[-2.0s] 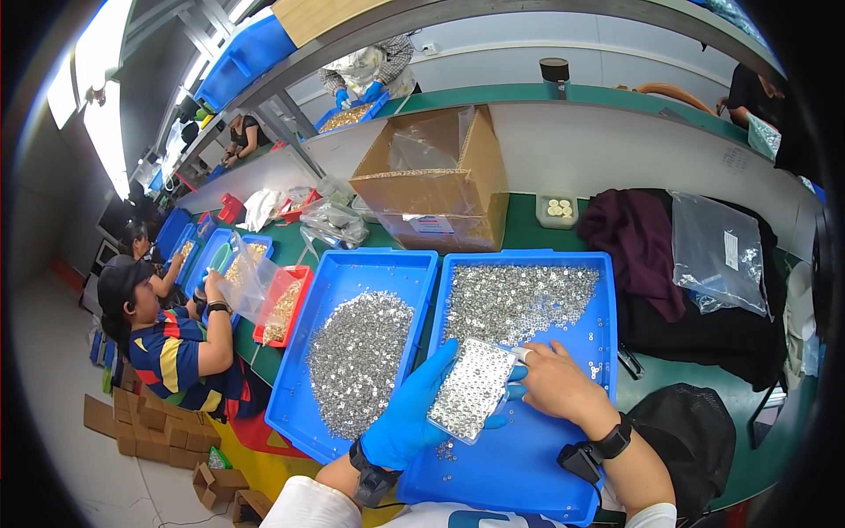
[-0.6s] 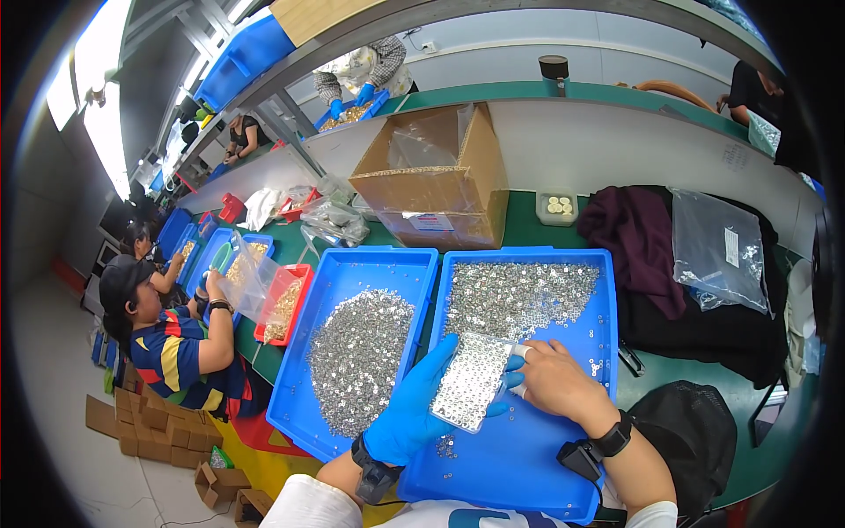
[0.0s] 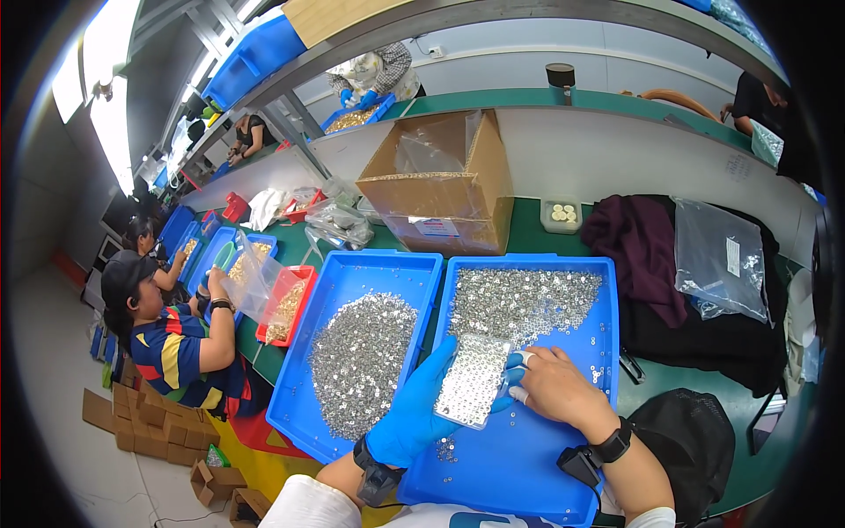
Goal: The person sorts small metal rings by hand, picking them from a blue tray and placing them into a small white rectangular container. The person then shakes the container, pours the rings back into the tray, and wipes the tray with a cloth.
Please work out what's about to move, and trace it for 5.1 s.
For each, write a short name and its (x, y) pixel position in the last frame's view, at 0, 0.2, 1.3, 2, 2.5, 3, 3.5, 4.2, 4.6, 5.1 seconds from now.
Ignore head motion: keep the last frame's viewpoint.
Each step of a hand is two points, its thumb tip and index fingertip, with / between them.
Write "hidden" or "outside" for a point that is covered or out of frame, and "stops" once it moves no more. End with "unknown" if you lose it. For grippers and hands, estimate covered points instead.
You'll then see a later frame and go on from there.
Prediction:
small white rectangular ring-sorting tray: (473, 380) (474, 379) (473, 356) (474, 358) (478, 360) (482, 362) (481, 360) (490, 363) (491, 354) (486, 359)
left hand: (445, 339)/(500, 345) (449, 339)/(501, 345) (443, 326)/(489, 317) (440, 329)/(486, 318) (450, 334)/(490, 321) (448, 332)/(498, 322) (453, 330)/(495, 320) (461, 330)/(507, 321) (459, 330)/(505, 323) unknown
right hand: (516, 392)/(523, 379) (517, 392)/(524, 379) (477, 427)/(461, 397) (481, 420)/(478, 364) (479, 425)/(472, 376) (527, 357)/(526, 317) stops

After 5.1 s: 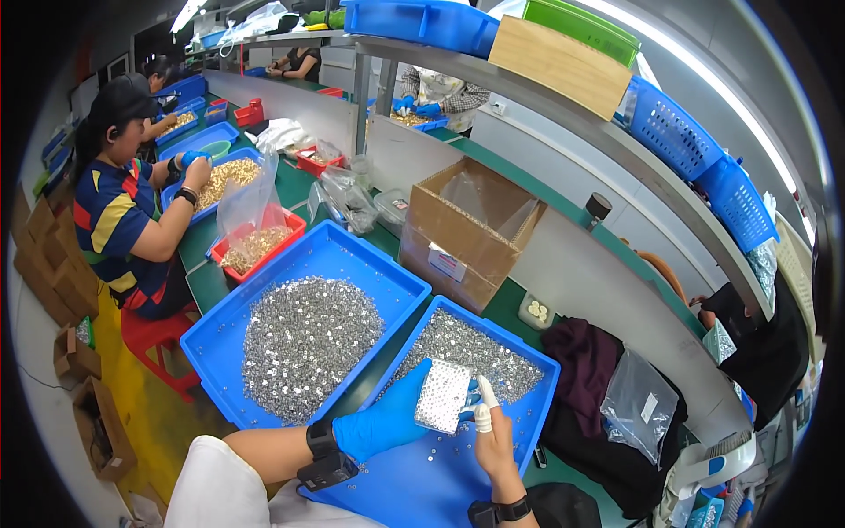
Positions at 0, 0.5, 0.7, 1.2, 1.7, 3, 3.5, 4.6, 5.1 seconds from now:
small white rectangular ring-sorting tray: (443, 397) (441, 399) (442, 395) (442, 395) (449, 420) (464, 424) (459, 418) stops
right hand: (477, 408)/(485, 380) (473, 408)/(486, 380) (469, 409)/(482, 380) (484, 400)/(487, 377) (490, 395)/(473, 390) (503, 401)/(488, 397) (508, 397)/(491, 386) (508, 408)/(494, 392) (511, 406)/(494, 390)

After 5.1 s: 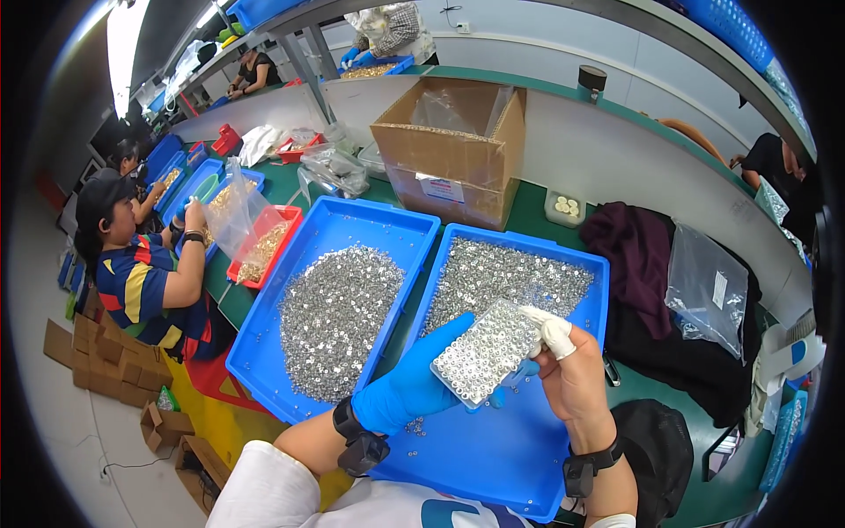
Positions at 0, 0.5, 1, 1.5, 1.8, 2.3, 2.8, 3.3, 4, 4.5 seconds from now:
small white rectangular ring-sorting tray: (487, 352) (482, 351) (481, 350) (480, 350) (479, 352) (477, 352) (467, 334) (476, 335) (456, 321) (477, 337)
left hand: (459, 314)/(507, 326) (456, 315)/(500, 322) (454, 314)/(502, 321) (453, 312)/(503, 321) (455, 315)/(503, 325) (456, 310)/(504, 322) (446, 301)/(494, 303) (478, 332)/(499, 301) (426, 296)/(473, 290) (467, 350)/(482, 309)
right hand: (547, 325)/(524, 311) (544, 330)/(522, 311) (543, 331)/(520, 314) (542, 333)/(519, 316) (541, 334)/(519, 316) (539, 334)/(517, 316) (504, 370)/(537, 297) (466, 403)/(544, 295) (501, 363)/(513, 319) (518, 350)/(499, 345)

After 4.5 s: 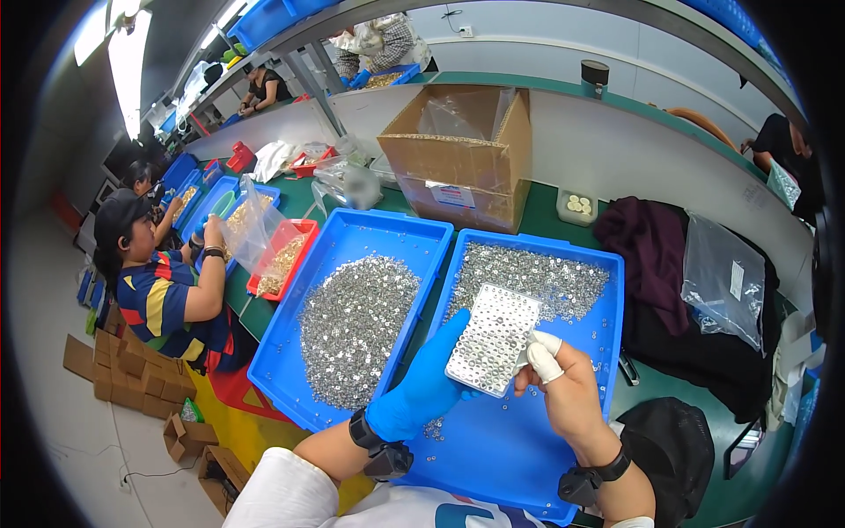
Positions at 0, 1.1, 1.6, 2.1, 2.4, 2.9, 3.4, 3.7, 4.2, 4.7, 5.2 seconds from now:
small white rectangular ring-sorting tray: (492, 339) (493, 342) (493, 342) (492, 346) (491, 343) (492, 341) (481, 360) (475, 373) (478, 374) stops
left hand: (482, 353)/(496, 311) (473, 314)/(493, 313) (485, 326)/(472, 314) (496, 377)/(490, 306) (495, 374)/(497, 305) (491, 350)/(488, 309) (465, 322)/(499, 326) (458, 332)/(486, 339) (463, 333)/(489, 338) (466, 333)/(491, 339) (470, 327)/(498, 336)
right hand: (533, 351)/(515, 347) (530, 359)/(509, 361) (528, 362)/(507, 361) (524, 371)/(501, 359) (524, 370)/(501, 360) (525, 360)/(509, 361) (500, 398)/(483, 404) (486, 422)/(472, 426) (486, 422)/(472, 429) (489, 416)/(475, 430) (491, 412)/(481, 426)

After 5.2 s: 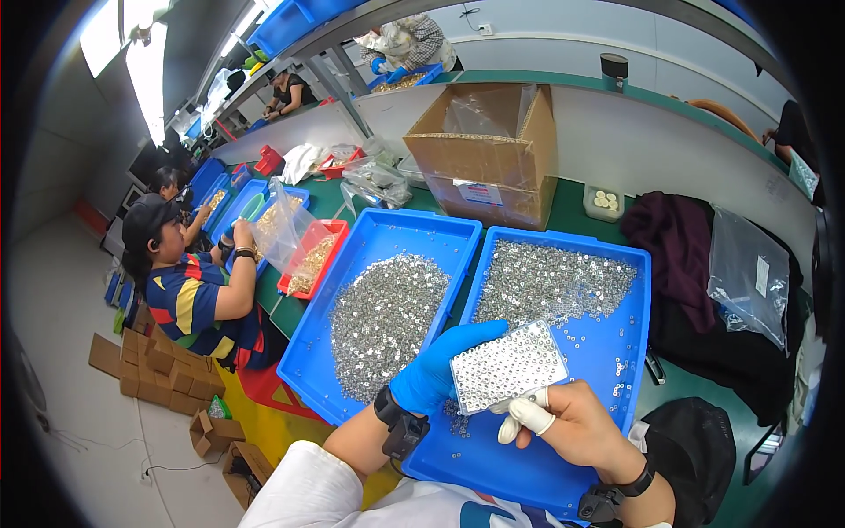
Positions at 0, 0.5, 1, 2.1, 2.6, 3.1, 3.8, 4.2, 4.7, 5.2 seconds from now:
small white rectangular ring-sorting tray: (508, 367) (525, 341) (544, 338) (552, 339) (544, 328) (553, 333) (553, 341) stops
left hand: (496, 324)/(524, 332) (499, 315)/(534, 317) (509, 333)/(547, 339) (531, 365)/(555, 348) (528, 355)/(551, 333) (533, 360)/(554, 339) (536, 374)/(553, 351) (540, 381)/(548, 354) (541, 381)/(545, 361) (543, 384)/(552, 355)
right hand: (515, 408)/(504, 423) (559, 348)/(541, 366) (576, 329)/(561, 347) (593, 324)/(577, 306) (591, 330)/(582, 297) (600, 318)/(581, 300) (594, 323)/(571, 308) stops

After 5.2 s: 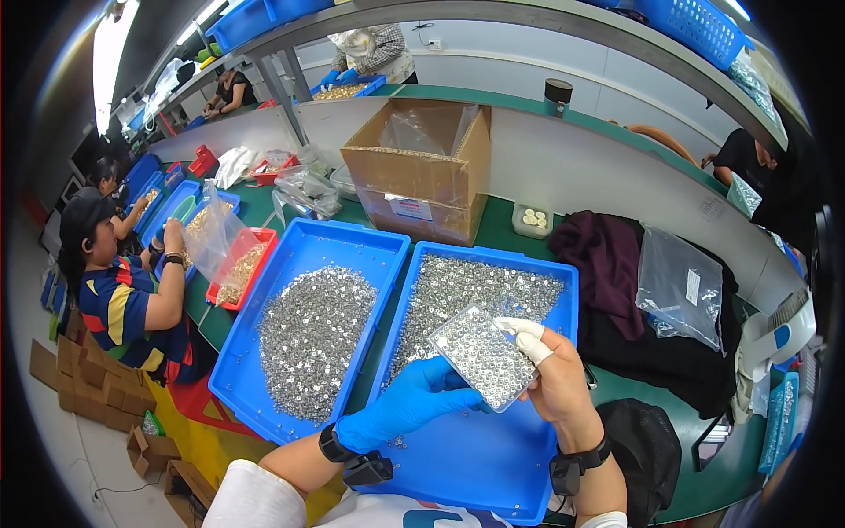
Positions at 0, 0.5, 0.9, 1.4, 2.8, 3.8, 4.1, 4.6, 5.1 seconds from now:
small white rectangular ring-sorting tray: (485, 356) (477, 342) (461, 339) (459, 333) (487, 328) (491, 329) (469, 310) (430, 305) (418, 320)
left hand: (477, 393)/(483, 365) (442, 333)/(470, 332) (432, 313)/(461, 310) (437, 305)/(460, 303) (499, 314)/(491, 270) (507, 303)/(509, 272) (478, 293)/(494, 269) (408, 315)/(432, 288) (400, 293)/(426, 268)
right hand: (522, 335)/(497, 323) (512, 331)/(491, 317) (499, 333)/(477, 328) (491, 331)/(469, 329) (502, 320)/(468, 326) (498, 324)/(479, 315) (467, 324)/(464, 323) (395, 319)/(399, 316) (430, 315)/(438, 284)

